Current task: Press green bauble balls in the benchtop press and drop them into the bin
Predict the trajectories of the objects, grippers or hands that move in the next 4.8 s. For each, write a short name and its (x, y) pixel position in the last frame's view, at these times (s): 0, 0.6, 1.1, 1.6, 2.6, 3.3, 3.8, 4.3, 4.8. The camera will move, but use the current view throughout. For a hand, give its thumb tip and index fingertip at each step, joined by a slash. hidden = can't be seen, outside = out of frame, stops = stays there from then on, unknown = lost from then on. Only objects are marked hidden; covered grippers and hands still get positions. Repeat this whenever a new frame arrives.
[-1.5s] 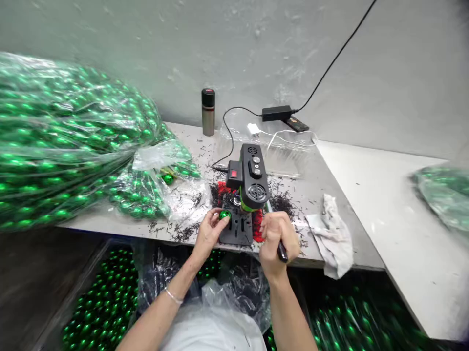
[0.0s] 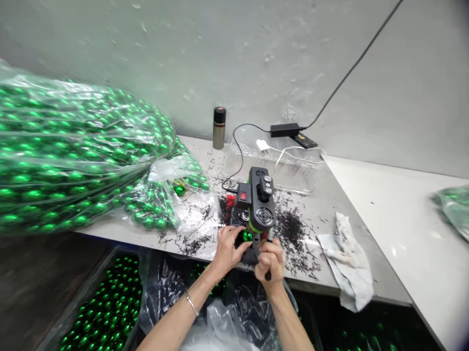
green bauble ball: (248, 235) (237, 286) hidden hidden hidden hidden hidden hidden hidden
green bauble ball: hidden hidden hidden hidden hidden (207, 243) (223, 240) (230, 258) (241, 256)
large clear bag of green baubles: (84, 154) (84, 154) outside (35, 162) (9, 158) (120, 163) stops
black press lever handle: (267, 267) (293, 266) (293, 253) stops
left hand: (248, 240)/(246, 229) (246, 295)/(245, 271) (138, 210)/(134, 204) (132, 196)/(116, 196) (138, 199)/(119, 200) (183, 244)/(172, 229) (225, 244)/(224, 232) (231, 257)/(235, 248) (242, 259)/(244, 242)
right hand: (266, 258)/(259, 261) (279, 239)/(280, 241) (164, 201)/(161, 200) unknown

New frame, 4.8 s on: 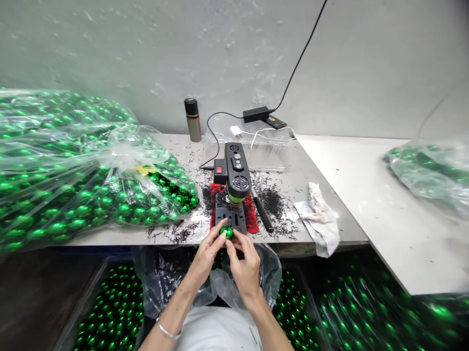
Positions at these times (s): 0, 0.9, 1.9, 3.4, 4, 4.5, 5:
green bauble ball: (227, 232) (228, 215) (232, 215) (234, 217) hidden hidden hidden
green bauble ball: hidden hidden hidden hidden hidden (198, 197) (224, 212)
black press lever handle: (263, 214) (263, 214) (266, 220) (252, 237) (265, 227) (264, 230) (268, 222)
left hand: (227, 234)/(229, 221) (229, 217)/(228, 210) (233, 218)/(232, 210) (233, 220)/(234, 210) (207, 222)/(206, 208) (204, 200)/(203, 193) (223, 209)/(222, 206)
right hand: (231, 242)/(230, 231) (250, 246)/(241, 242) (258, 225)/(262, 206) (247, 231)/(243, 237) (258, 211)/(248, 223) (258, 212)/(249, 224) (259, 203)/(250, 217)

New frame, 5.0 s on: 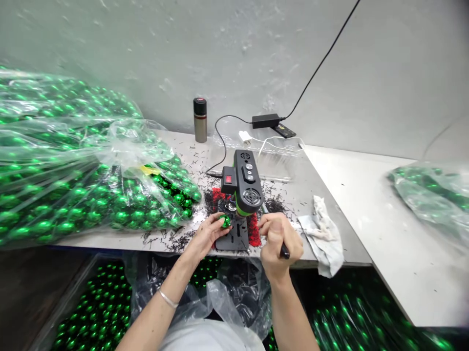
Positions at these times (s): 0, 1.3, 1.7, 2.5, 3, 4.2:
green bauble ball: (226, 221) (233, 227) (224, 251) hidden hidden hidden
green bauble ball: hidden hidden hidden (211, 215) (230, 223) (235, 226)
black press lever handle: (281, 246) (254, 254) (273, 251) (272, 252) (271, 253) (260, 255)
left hand: (225, 218)/(224, 214) (237, 228)/(234, 219) (226, 257)/(223, 235) (216, 218)/(217, 208) (232, 227)/(232, 217) (236, 231)/(235, 220)
right hand: (272, 222)/(260, 237) (252, 243)/(245, 249) (267, 231)/(259, 248) (266, 233)/(256, 247) (264, 234)/(257, 248) (258, 248)/(249, 252)

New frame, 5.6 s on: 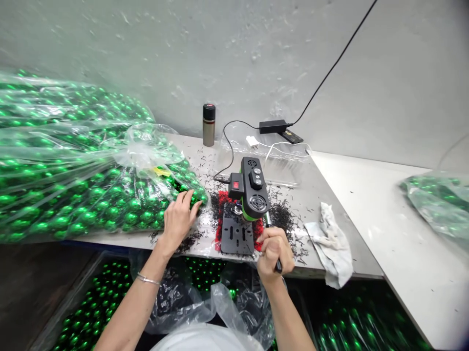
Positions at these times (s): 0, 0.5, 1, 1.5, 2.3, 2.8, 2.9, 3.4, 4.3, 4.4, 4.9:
green bauble ball: (194, 199) (230, 219) (236, 226) (237, 230) (239, 230) (240, 229) (240, 229) (222, 259) hidden hidden hidden
green bauble ball: hidden hidden hidden hidden hidden hidden hidden hidden (229, 223) (233, 224) (239, 229)
black press lever handle: (276, 257) (278, 258) (291, 246) (286, 253) (266, 260) (260, 258) (267, 260) (281, 254) (289, 250) (287, 251) (280, 258)
left hand: (201, 202)/(198, 193) (235, 219)/(233, 214) (238, 230)/(235, 221) (237, 234)/(238, 224) (241, 234)/(240, 224) (241, 232)/(241, 222) (242, 232)/(241, 222) (206, 221)/(206, 210) (234, 226)/(230, 216) (237, 230)/(234, 220) (243, 233)/(241, 224)
right hand: (272, 241)/(262, 254) (271, 240)/(263, 252) (280, 224)/(271, 240) (277, 233)/(267, 247) (264, 251)/(254, 255) (261, 250)/(253, 255) (265, 247)/(257, 255) (275, 235)/(266, 251) (279, 228)/(269, 244) (278, 230)/(269, 245) (271, 240)/(263, 251)

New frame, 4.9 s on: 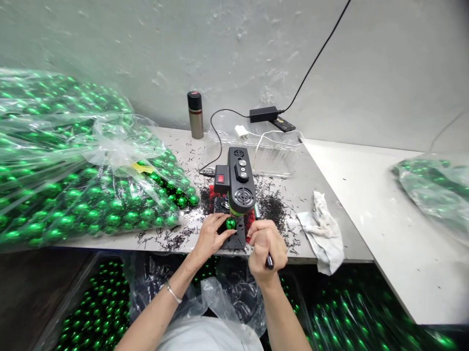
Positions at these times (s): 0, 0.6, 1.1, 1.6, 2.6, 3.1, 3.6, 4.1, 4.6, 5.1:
green bauble ball: (230, 223) (232, 223) (224, 256) hidden hidden hidden hidden hidden hidden hidden
green bauble ball: hidden hidden hidden hidden hidden hidden hidden hidden (199, 202) (227, 222)
black press lever handle: (267, 253) (250, 252) (266, 253) (263, 254) (270, 251) (255, 254) (261, 255) (264, 252) (266, 252) (273, 248)
left hand: (234, 227)/(232, 218) (235, 227)/(232, 217) (214, 237)/(211, 217) (197, 202)/(203, 197) (233, 227)/(232, 217) (232, 228)/(231, 217) (232, 227)/(232, 216) (196, 212)/(199, 201) (205, 205)/(204, 196) (229, 226)/(228, 215)
right hand: (258, 235)/(250, 248) (250, 245)/(242, 250) (261, 232)/(252, 250) (259, 234)/(249, 250) (260, 230)/(253, 247) (252, 246)/(243, 251) (257, 239)/(249, 250) (260, 233)/(250, 250) (259, 230)/(253, 250) (262, 225)/(254, 244)

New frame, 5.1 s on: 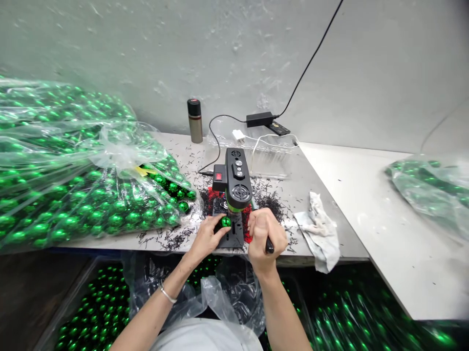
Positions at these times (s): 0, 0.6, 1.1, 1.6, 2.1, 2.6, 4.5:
green bauble ball: (226, 222) (228, 224) (230, 221) (216, 260) hidden hidden hidden
green bauble ball: hidden hidden hidden hidden (195, 192) (217, 219) (230, 225)
black press lever handle: (267, 240) (252, 249) (250, 248) (262, 244) (260, 246) (269, 234) (247, 250)
left hand: (228, 226)/(227, 215) (231, 226)/(230, 217) (231, 226)/(230, 216) (214, 232)/(210, 213) (198, 194)/(196, 193) (223, 220)/(220, 212) (233, 227)/(231, 217)
right hand: (257, 219)/(250, 238) (250, 241)/(242, 247) (248, 240)/(241, 247) (257, 224)/(249, 240) (255, 227)/(248, 243) (261, 213)/(253, 232) (245, 240)/(240, 246)

